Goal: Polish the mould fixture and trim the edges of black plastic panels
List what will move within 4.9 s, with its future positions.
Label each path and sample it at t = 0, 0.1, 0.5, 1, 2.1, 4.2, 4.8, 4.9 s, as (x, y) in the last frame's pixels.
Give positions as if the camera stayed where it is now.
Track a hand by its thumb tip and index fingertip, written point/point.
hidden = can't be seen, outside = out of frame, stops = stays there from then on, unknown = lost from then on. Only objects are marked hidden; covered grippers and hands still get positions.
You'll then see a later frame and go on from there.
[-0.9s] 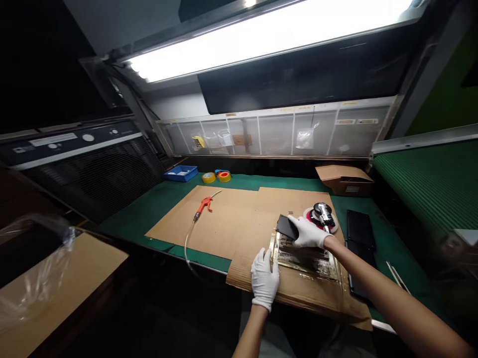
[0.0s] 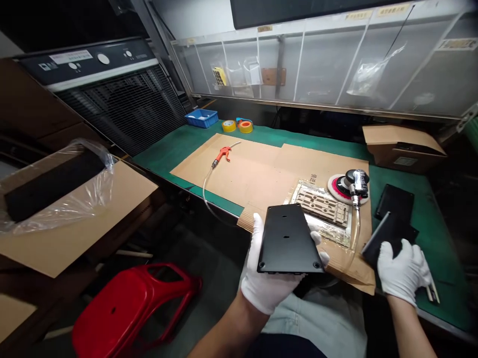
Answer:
black plastic panel: (289, 240) (291, 242) (296, 245) (275, 221) (251, 157) (252, 168) stops
black plastic panel: (388, 241) (389, 240) (386, 240) (383, 238) (382, 219) hidden outside outside
slim trimming knife: (429, 285) (429, 285) (429, 285) (429, 285) (429, 285) (375, 323) (358, 333) (347, 330)
left hand: (265, 216)/(299, 214) (267, 217)/(305, 215) (266, 218)/(314, 221) (262, 203)/(287, 206) (257, 165)/(248, 160) unknown
right hand: (383, 244)/(402, 239) (380, 243)/(399, 238) (381, 244)/(398, 238) (380, 242)/(399, 240) (360, 225)/(396, 223) (342, 316)/(328, 316) (329, 333)/(321, 321) (341, 350)/(327, 327)

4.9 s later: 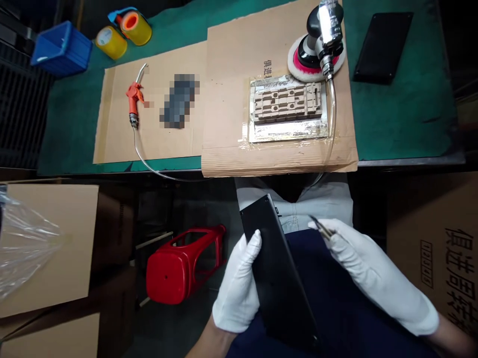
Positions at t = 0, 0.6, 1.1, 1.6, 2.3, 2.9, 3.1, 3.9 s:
black plastic panel: (278, 273) (276, 281) (276, 282) (276, 283) (276, 283) (275, 283) (276, 282) (253, 106)
slim trimming knife: (324, 231) (308, 276) (308, 278) (307, 278) (306, 279) (307, 281) (308, 283) hidden
left hand: (261, 232)/(265, 232) (257, 238)/(262, 246) (258, 238)/(265, 245) (258, 238)/(266, 245) (259, 237)/(267, 244) (257, 238)/(265, 247) (257, 238)/(265, 247) (268, 88)/(274, 69)
right hand: (322, 244)/(307, 229) (318, 286)/(301, 261) (318, 287)/(300, 263) (317, 288)/(300, 265) stops

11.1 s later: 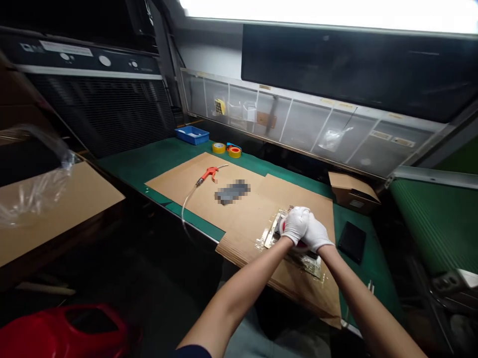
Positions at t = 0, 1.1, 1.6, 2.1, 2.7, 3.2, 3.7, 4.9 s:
pneumatic orbital polisher with red and white pad: (296, 234) (310, 227) (308, 225) (306, 223) (308, 227) (296, 230) (296, 227) (290, 237)

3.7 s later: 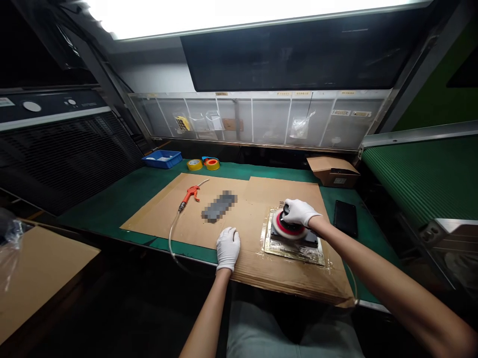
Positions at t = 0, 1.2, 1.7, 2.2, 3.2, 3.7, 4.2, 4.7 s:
pneumatic orbital polisher with red and white pad: (288, 223) (285, 235) (292, 232) (290, 239) (308, 224) (311, 224) (312, 235) hidden
left hand: (235, 232)/(235, 229) (233, 233)/(234, 228) (306, 223)/(307, 214) (306, 221)/(310, 217) (321, 203)/(325, 208) (321, 200)/(325, 206) (320, 204)/(322, 210) (266, 245)/(268, 238)
right hand: (286, 215)/(286, 209) (284, 225)/(285, 222) (296, 230)/(291, 223) (302, 239)/(300, 223) (312, 218)/(312, 212) (312, 217)/(311, 211) (310, 227)/(307, 218) unknown

